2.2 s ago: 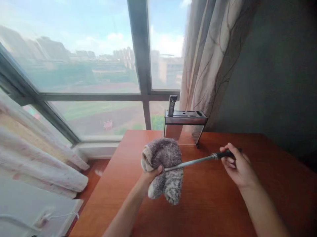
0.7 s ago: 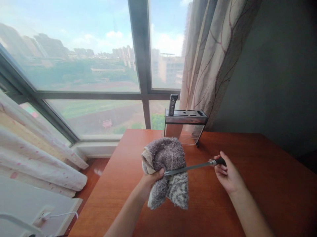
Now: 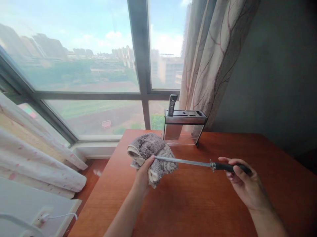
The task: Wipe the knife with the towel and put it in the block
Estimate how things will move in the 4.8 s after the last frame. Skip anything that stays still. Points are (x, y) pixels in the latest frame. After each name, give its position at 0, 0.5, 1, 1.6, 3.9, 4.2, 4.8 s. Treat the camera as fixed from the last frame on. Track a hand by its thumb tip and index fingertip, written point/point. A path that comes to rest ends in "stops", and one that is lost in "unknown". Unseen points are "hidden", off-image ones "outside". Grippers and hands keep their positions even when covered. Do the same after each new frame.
fluffy gray-purple towel: (152, 157) (154, 155) (159, 160) (155, 162) (151, 161) (149, 164) (143, 161)
long thin knife with black handle: (201, 164) (179, 165) (167, 160) (158, 172) (159, 168) (159, 170) (161, 176)
left hand: (155, 156)/(153, 151) (158, 166)/(156, 159) (159, 167)/(161, 159) (157, 159)/(162, 158) (157, 168)/(159, 158) (156, 170)/(159, 160) (151, 164)/(153, 153)
right hand: (234, 169)/(232, 164) (203, 183)/(198, 177) (178, 185)/(174, 178) (170, 194)/(163, 198) (170, 187)/(167, 192) (172, 190)/(164, 197) (177, 196)/(170, 207)

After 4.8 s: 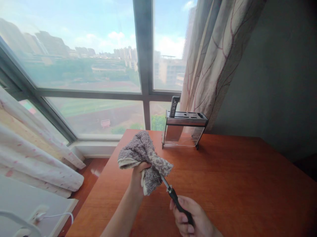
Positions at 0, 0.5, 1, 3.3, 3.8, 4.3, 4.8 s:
fluffy gray-purple towel: (145, 161) (137, 157) (149, 161) hidden (157, 164) (142, 156) (129, 152)
long thin knife with black handle: (161, 176) (167, 183) (163, 174) (159, 161) (162, 162) (161, 172) (167, 180)
left hand: (152, 164)/(154, 154) (143, 158)/(142, 149) (154, 163)/(154, 153) unknown
right hand: (178, 197)/(171, 209) (185, 210)/(179, 198) (176, 200)/(170, 192) (172, 174)/(174, 188) (174, 180)/(173, 171) (178, 193)/(172, 198) (186, 197)/(182, 199)

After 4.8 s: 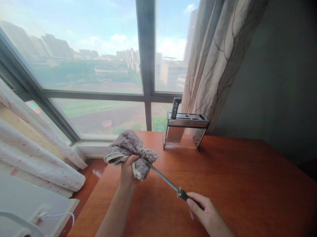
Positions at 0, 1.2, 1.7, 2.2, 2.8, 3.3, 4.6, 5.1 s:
fluffy gray-purple towel: (131, 153) (172, 181) (174, 183) (176, 186) (189, 168) (189, 168) (190, 165) (195, 159)
long thin knife with black handle: (168, 182) (180, 163) (180, 167) (180, 172) (193, 159) (194, 156) (194, 155) (200, 159)
left hand: (141, 156)/(138, 154) (177, 186)/(179, 177) unknown
right hand: (188, 199)/(183, 201) (191, 133)/(185, 134) unknown

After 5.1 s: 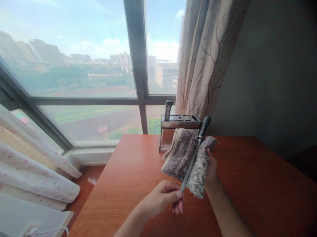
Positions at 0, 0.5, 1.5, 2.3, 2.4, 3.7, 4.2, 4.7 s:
fluffy gray-purple towel: (189, 160) (195, 156) (193, 152) (194, 154) (195, 155) (189, 152) (189, 151) (190, 149)
long thin knife with black handle: (193, 159) (191, 159) (190, 164) (190, 168) (190, 168) (184, 163) (184, 163) (186, 167)
left hand: (182, 194)/(182, 204) (181, 190)/(182, 199) (182, 186)/(181, 199) (179, 184)/(183, 199) (177, 181)/(184, 194) (176, 178)/(176, 183) (178, 179)/(175, 185) (180, 182)/(180, 187)
right hand: (204, 148)/(194, 146) (214, 147)/(203, 144) (210, 143)/(195, 141) (206, 143)/(194, 141) (206, 145)/(194, 142) (203, 151)/(197, 147) unknown

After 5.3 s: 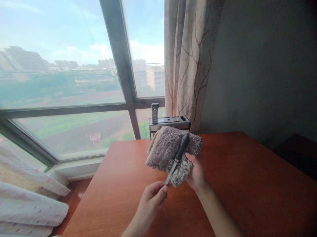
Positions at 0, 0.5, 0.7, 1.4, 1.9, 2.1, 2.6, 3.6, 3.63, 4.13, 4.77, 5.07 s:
fluffy gray-purple towel: (174, 153) (171, 157) (179, 154) (168, 159) (180, 153) (182, 152) (177, 154) (180, 153) (180, 153) (180, 154) (182, 157) (182, 158)
long thin knife with black handle: (173, 169) (164, 165) (165, 168) (162, 167) (174, 172) (174, 172) (172, 173) (164, 168) (164, 169) (167, 171) (173, 172) (173, 174)
left hand: (169, 186)/(171, 189) (162, 180)/(162, 186) (162, 180)/(165, 190) (159, 180)/(163, 189) (169, 187)/(165, 194) (169, 188)/(167, 194) (168, 188)/(167, 193) (164, 184)/(162, 186) (164, 184)/(163, 185) (167, 186)/(170, 183) (168, 187)/(169, 190) (169, 188)/(169, 198)
right hand: (186, 153)/(180, 150) (179, 157)/(178, 153) (187, 154)/(184, 150) (172, 163)/(170, 163) (192, 151)/(189, 147) (194, 150)/(190, 144) (189, 151)/(184, 147) (192, 152)/(187, 145) (194, 151)/(187, 145) (190, 157)/(188, 150) (185, 152)/(185, 145) (184, 154)/(184, 147)

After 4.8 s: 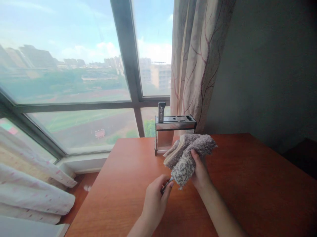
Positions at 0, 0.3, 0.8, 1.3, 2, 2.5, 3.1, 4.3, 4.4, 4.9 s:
fluffy gray-purple towel: (188, 156) (188, 157) (194, 162) (194, 159) stops
long thin knife with black handle: (179, 170) (179, 172) (182, 185) (180, 174) (180, 177) (183, 182) (183, 182) (180, 176) stops
left hand: (174, 184)/(174, 187) (174, 186)/(174, 196) (176, 189)/(182, 207) (174, 189)/(176, 189) (178, 193)/(179, 197) (178, 196)/(188, 196) (178, 195)/(188, 194) (178, 192)/(182, 186) (177, 192)/(182, 188) (176, 190)/(178, 198)
right hand: (191, 151)/(191, 144) (191, 153)/(190, 146) (202, 156)/(194, 156) (199, 158)/(197, 153) (198, 155)/(194, 149) (205, 153)/(194, 150) (204, 152)/(194, 149) (202, 153)/(194, 148) (202, 153)/(194, 148) (205, 152)/(196, 148)

